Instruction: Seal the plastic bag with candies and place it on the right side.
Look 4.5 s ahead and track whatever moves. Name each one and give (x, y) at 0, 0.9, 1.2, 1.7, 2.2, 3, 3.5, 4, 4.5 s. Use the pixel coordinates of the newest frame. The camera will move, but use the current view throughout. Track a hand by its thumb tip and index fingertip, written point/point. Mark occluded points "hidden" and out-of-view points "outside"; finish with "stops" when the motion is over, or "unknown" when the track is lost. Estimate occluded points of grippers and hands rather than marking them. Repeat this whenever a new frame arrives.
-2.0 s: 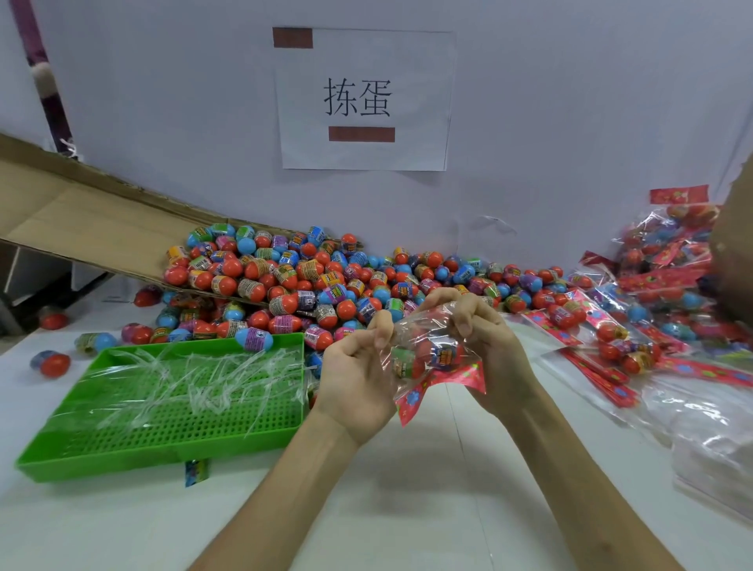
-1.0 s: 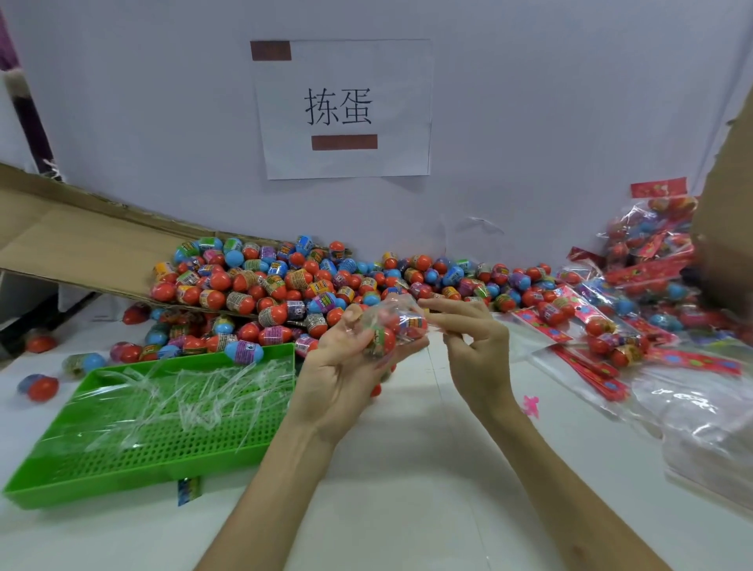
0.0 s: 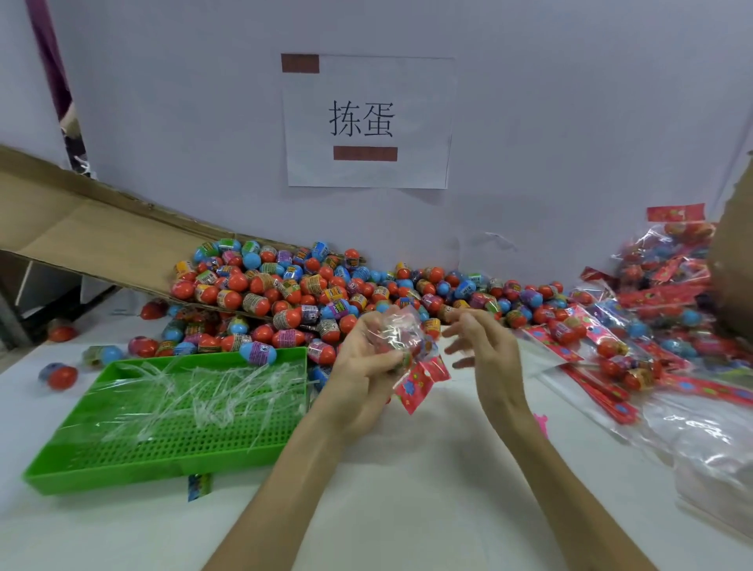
clear red-topped bag of candy eggs: (405, 348) (441, 349) (429, 334) (423, 347) (412, 356) (415, 367) (411, 366) (415, 369) (411, 383)
left hand: (411, 363)/(396, 327) (407, 351)/(408, 345) (393, 343)/(391, 329) (403, 329)/(401, 315) (414, 338)/(412, 333) (409, 340)/(412, 328) (409, 349)/(409, 335) (418, 356)/(414, 334) (412, 361)/(417, 355)
right hand: (466, 314)/(444, 322) (451, 324)/(434, 320) (456, 313)/(440, 316) (451, 318)/(445, 321) (432, 333)/(430, 324) (436, 332)/(436, 338) (421, 346)/(418, 342) (423, 345)/(423, 343) (412, 346)/(415, 348)

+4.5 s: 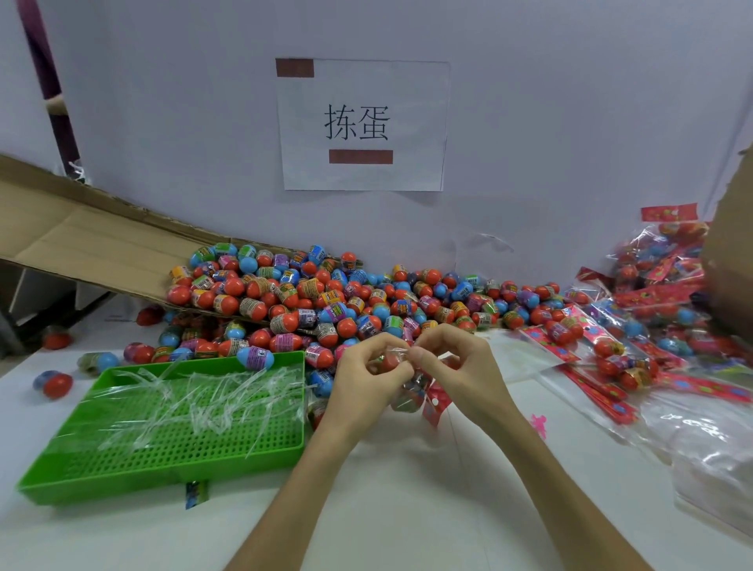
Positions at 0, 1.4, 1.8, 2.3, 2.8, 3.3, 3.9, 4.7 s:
clear red-topped bag of candy eggs: (409, 386) (408, 388) (408, 386) (698, 117) hidden hidden hidden hidden
clear bag with red floral header: (520, 357) (520, 357) (520, 357) (520, 357) (492, 364) (488, 365) (459, 283) (378, 316)
left hand: (410, 363)/(415, 358) (405, 351)/(408, 361) (393, 325)/(396, 329) (359, 322)/(369, 321) (403, 378)/(402, 350) (403, 372)/(408, 360) (402, 330)/(418, 335) (369, 330)/(375, 327)
right hand: (410, 349)/(413, 351) (412, 356)/(410, 363) (413, 358)/(415, 362) (597, 188)/(603, 198) (458, 331)/(455, 319) (486, 353)/(476, 352) (450, 312)/(448, 285) (389, 366)/(403, 308)

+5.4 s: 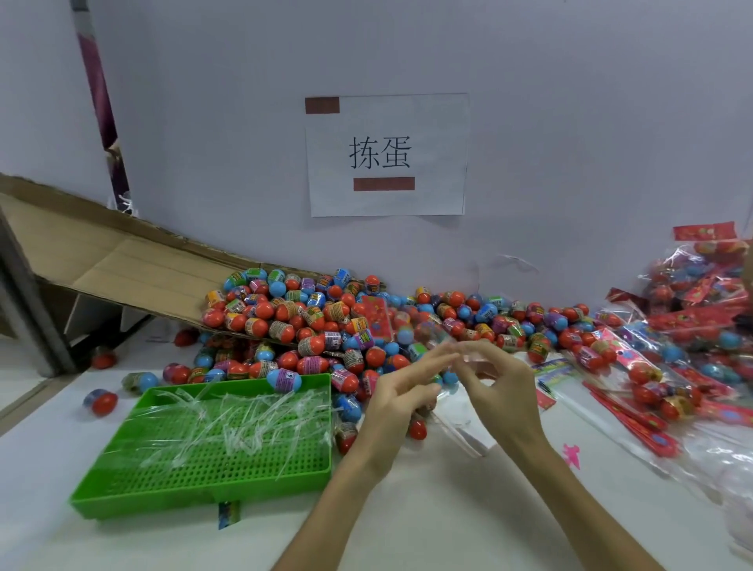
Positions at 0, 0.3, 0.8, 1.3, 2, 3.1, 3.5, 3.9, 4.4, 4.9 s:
clear bag with red floral header: (406, 333) (416, 327) (383, 341) (345, 337) (329, 338) (324, 342) (320, 340) (310, 340) (337, 336) (351, 340)
handful of wrapped candy eggs: hidden hidden hidden (388, 424) (383, 427) (373, 425) (390, 414) (424, 355) (423, 357) (430, 353)
red candy egg with dark band: hidden hidden hidden hidden hidden hidden (378, 409) (434, 358) (429, 356) (440, 352)
left hand: (440, 387)/(459, 351) (436, 375)/(459, 367) (429, 353)/(439, 348) (369, 337)/(384, 340) (351, 335)/(370, 338) (344, 337)/(361, 338) (333, 334)/(350, 329) (333, 333)/(347, 331) (367, 337)/(386, 335) (351, 339)/(377, 336)
right hand: (453, 358)/(452, 344) (458, 352)/(449, 345) (434, 373)/(424, 374) (417, 407)/(406, 391) (354, 445)/(378, 392) (339, 435)/(348, 390) (359, 418)/(366, 390) (401, 353)/(412, 336) (396, 361)/(421, 343) (409, 354)/(428, 340)

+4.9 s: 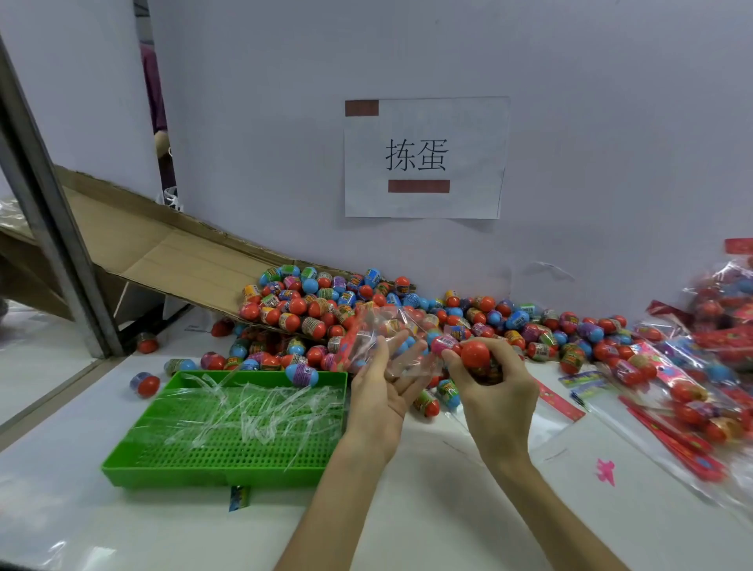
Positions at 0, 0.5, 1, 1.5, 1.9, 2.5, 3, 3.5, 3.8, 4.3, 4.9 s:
clear bag with red floral header: (386, 339) (381, 339) (399, 337) (391, 341) (385, 342) (371, 361) (373, 360) (373, 361) (389, 356) (390, 360) (379, 350)
handful of wrapped candy eggs: (464, 357) (444, 364) (470, 357) (480, 368) (462, 366) (468, 373) (477, 368) (489, 375) (476, 364) (453, 375) (432, 372)
red candy egg with dark band: (475, 356) (457, 360) (482, 356) (475, 352) (457, 359) (473, 486) stops
left hand: (383, 338)/(408, 337) (402, 341)/(425, 338) (386, 339)/(414, 335) (421, 353)/(432, 339) (438, 356)/(441, 350) (401, 353)/(409, 351) (397, 349)/(408, 348) (394, 347)/(405, 346) (413, 350)/(421, 350) (427, 356)/(446, 359) (422, 350)/(438, 352)
right hand: (442, 357)/(461, 344) (426, 365)/(437, 348) (446, 352)/(468, 347) (442, 353)/(458, 350) (437, 368)/(443, 347) (456, 384)/(450, 382) (466, 357)/(470, 356) (485, 343)/(482, 344) (484, 331)/(478, 333) (448, 352)/(443, 354) (427, 367)/(421, 363)

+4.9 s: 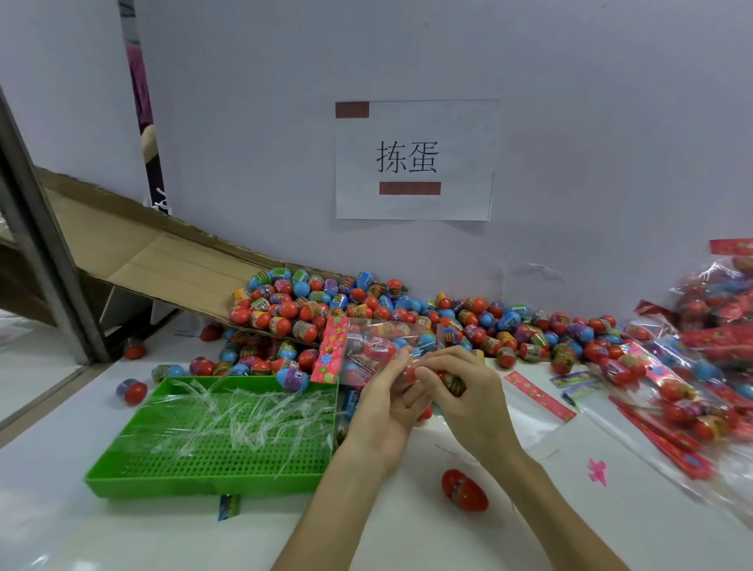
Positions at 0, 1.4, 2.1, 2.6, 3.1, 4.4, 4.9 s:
clear bag with red floral header: (371, 353) (345, 353) (360, 351) (383, 355) (390, 360) (437, 334) (458, 386)
handful of wrapped candy eggs: (424, 374) (347, 355) (358, 351) (378, 358) (386, 361) hidden hidden
red candy egg with green band: hidden hidden (441, 346) (432, 350) (426, 350) hidden hidden
left hand: (414, 353)/(430, 355) (375, 345)/(395, 341) (390, 349)/(408, 348) (424, 357)/(442, 363) (432, 366)/(448, 366) (398, 343)/(419, 343) (442, 362)/(443, 359)
right hand: (419, 370)/(413, 366) (441, 374)/(428, 365) (437, 362)/(444, 337) (432, 366)/(442, 350) (438, 364)/(441, 344) (478, 339)/(482, 341) (465, 347)/(465, 347)

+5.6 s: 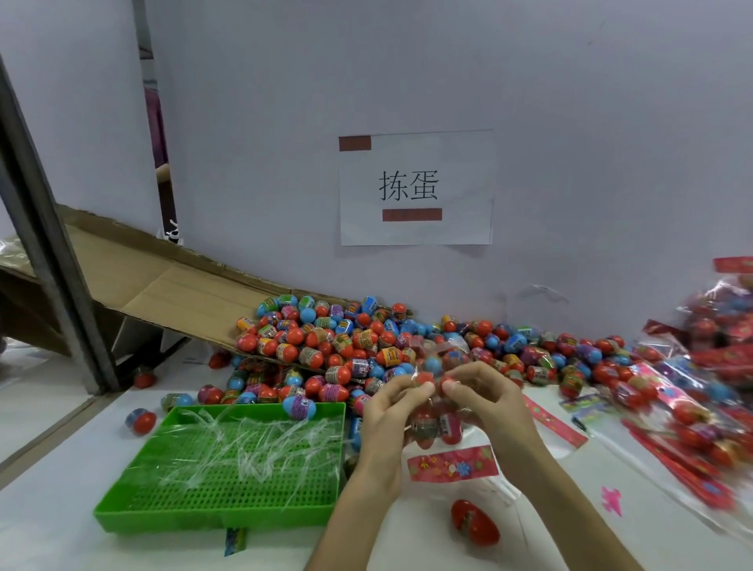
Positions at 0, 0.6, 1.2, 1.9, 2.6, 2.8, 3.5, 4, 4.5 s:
clear bag with red floral header: (441, 418) (425, 422) (424, 422) (431, 437) (433, 423) (434, 422) (427, 428) (441, 449) (446, 457)
left hand: (436, 388)/(434, 388) (412, 386)/(412, 386) (409, 390)/(408, 388) (427, 385)/(422, 392) (386, 367)/(409, 360) (386, 369)/(403, 367) (394, 372)/(405, 368) (428, 386)/(443, 377) (438, 391)/(451, 381)
right hand: (442, 384)/(443, 382) (423, 395)/(428, 372) (418, 432)/(415, 395) (431, 390)/(429, 394) (446, 379)/(445, 379) (446, 379)/(447, 378) (443, 393)/(460, 383) (438, 393)/(436, 374) (444, 396)/(443, 390)

